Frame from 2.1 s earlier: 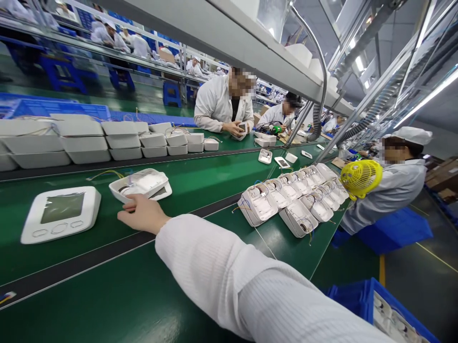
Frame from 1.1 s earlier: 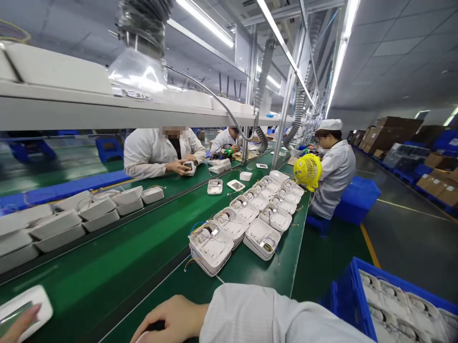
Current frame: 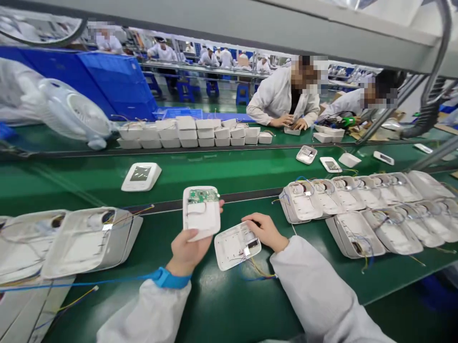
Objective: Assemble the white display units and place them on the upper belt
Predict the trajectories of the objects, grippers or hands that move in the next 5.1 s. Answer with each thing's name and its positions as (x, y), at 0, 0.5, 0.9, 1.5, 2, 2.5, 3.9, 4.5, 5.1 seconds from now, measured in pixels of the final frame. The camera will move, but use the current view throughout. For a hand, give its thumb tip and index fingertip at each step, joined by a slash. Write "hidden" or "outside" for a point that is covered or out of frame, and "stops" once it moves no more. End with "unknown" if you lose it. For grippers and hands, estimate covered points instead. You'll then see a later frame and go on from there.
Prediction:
white front panel with display: (201, 212) (214, 235) (211, 241) (215, 244) (218, 248) (223, 247) (221, 246) (220, 246) (218, 249)
left hand: (200, 224)/(208, 201) (207, 235)/(228, 221) (211, 248)/(222, 227) (217, 252)/(226, 232) (223, 259)/(229, 235) (227, 263)/(231, 245) (224, 258)/(229, 248) (223, 258)/(227, 250) (222, 259)/(231, 243)
right hand: (249, 221)/(243, 221) (251, 261)/(254, 259) (226, 229)/(225, 236) (235, 229)/(235, 233) (228, 241)/(234, 252) (228, 241)/(237, 251) (230, 239)/(233, 247) (229, 238)/(231, 242) (230, 237)/(225, 223)

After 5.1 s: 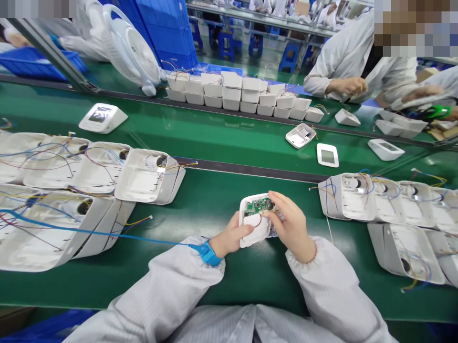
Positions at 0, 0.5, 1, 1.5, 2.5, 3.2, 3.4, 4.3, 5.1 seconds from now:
white base shell with wires: (269, 224) (269, 224) (269, 224) (269, 224) (269, 224) (269, 224) (269, 224) (269, 224) (266, 211)
white front panel with display: (255, 218) (255, 204) (256, 198) (255, 196) (252, 193) (256, 194) (255, 192) (264, 200) (265, 206)
left hand: (260, 229)/(267, 216) (255, 222)/(256, 192) (261, 219)/(257, 182) (259, 220)/(259, 192) (253, 214)/(258, 191) (256, 213)/(261, 190) (256, 211)/(261, 192) (268, 223)/(261, 186) (271, 226)/(266, 191)
right hand: (267, 210)/(265, 195) (258, 217)/(257, 222) (268, 207)/(267, 209) (266, 206)/(265, 207) (260, 201)/(257, 204) (261, 200)/(262, 203) (254, 227)/(260, 218) (267, 205)/(267, 209) (267, 187)/(267, 180)

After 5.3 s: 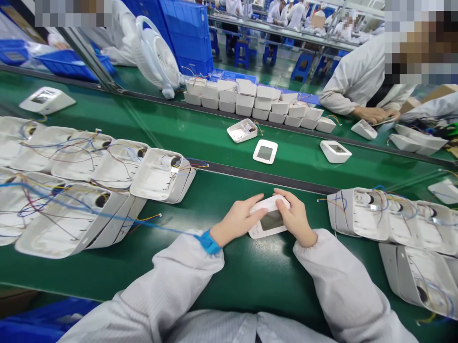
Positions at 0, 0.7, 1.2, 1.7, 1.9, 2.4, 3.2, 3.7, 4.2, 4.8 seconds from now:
white base shell with wires: (269, 219) (269, 217) (267, 209) (256, 202) (253, 202) (254, 207) (312, 159) stops
white front panel with display: (269, 218) (270, 220) (266, 207) (253, 209) (250, 209) (254, 215) (313, 153) stops
white base shell with wires: (242, 131) (242, 131) (242, 131) (242, 131) (242, 131) (242, 131) (242, 131) hidden hidden (270, 205)
left hand: (269, 215)/(268, 200) (268, 212)/(269, 211) (257, 200)/(261, 194) (263, 218)/(253, 183) (255, 212)/(250, 183) (263, 222)/(256, 200) (230, 131)/(227, 130) unknown
right hand: (277, 198)/(274, 191) (278, 200)/(275, 195) (278, 200)/(276, 185) (264, 217)/(271, 191) (259, 221)/(267, 189) (261, 218)/(257, 199) (297, 178)/(298, 175) (290, 182)/(285, 182) (290, 182)/(285, 185) (294, 179)/(288, 181)

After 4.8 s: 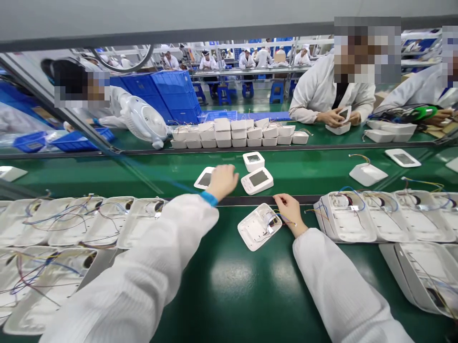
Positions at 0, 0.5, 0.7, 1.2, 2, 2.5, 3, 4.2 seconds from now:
white base shell with wires: (259, 227) (257, 229) (256, 240) (259, 263) stops
white front panel with display: (205, 178) (209, 168) (220, 202) (219, 237) (221, 242) (230, 247) (227, 245) (237, 246)
left hand: (238, 178)/(231, 177) (220, 173)/(210, 170) (216, 193)/(231, 188) (233, 239)/(244, 222) (226, 236)/(254, 230) (242, 250)/(252, 237) (243, 257)/(250, 233) (248, 258)/(254, 234)
right hand: (276, 195)/(273, 198) (269, 208)/(261, 204) (271, 222)/(263, 217) (292, 261)/(291, 261) (267, 258)/(264, 255) (249, 248)/(248, 252) (254, 239)/(258, 239) (253, 245)/(254, 251)

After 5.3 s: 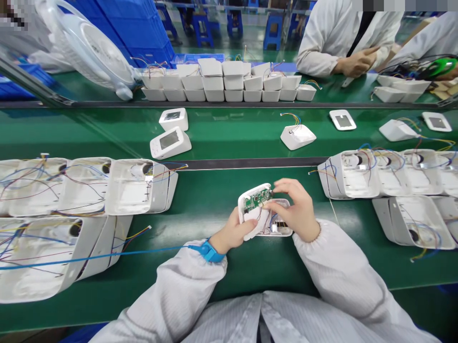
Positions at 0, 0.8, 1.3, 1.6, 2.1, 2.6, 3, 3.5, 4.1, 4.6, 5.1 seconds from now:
white front panel with display: (255, 210) (263, 202) (256, 196) (247, 197) (246, 198) (248, 196) (254, 197) (251, 196) (261, 203) (272, 216) (271, 209)
left hand: (261, 221)/(264, 207) (241, 220)/(255, 191) (265, 223)/(257, 180) (254, 222)/(257, 191) (250, 223)/(257, 193) (250, 219)/(258, 194) (255, 220)/(261, 191) (254, 219)/(259, 191) (267, 226)/(261, 187) (267, 242)/(279, 204) (272, 222)/(266, 191)
right hand: (264, 202)/(269, 195) (267, 205)/(270, 198) (274, 198)/(272, 200) (263, 205)/(262, 206) (259, 201)/(257, 201) (261, 201)/(258, 205) (258, 201)/(262, 205) (263, 221)/(260, 214) (266, 207)/(265, 208) (278, 188)/(269, 187) (270, 188)/(268, 184)

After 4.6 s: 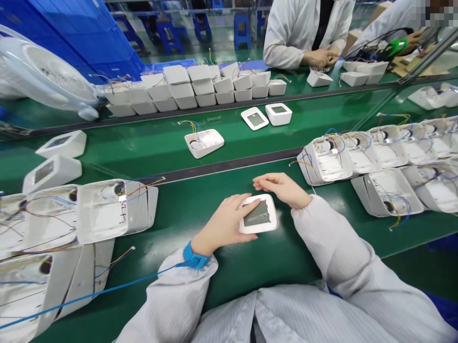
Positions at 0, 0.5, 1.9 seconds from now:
white base shell with wires: (258, 218) (254, 210) (234, 183)
white front panel with display: (257, 213) (254, 207) (237, 194)
left hand: (255, 240)/(261, 201) (256, 219)/(247, 190) (230, 198)/(216, 177)
right hand: (257, 185)/(250, 186) (250, 187)/(250, 183) (244, 198)/(245, 185)

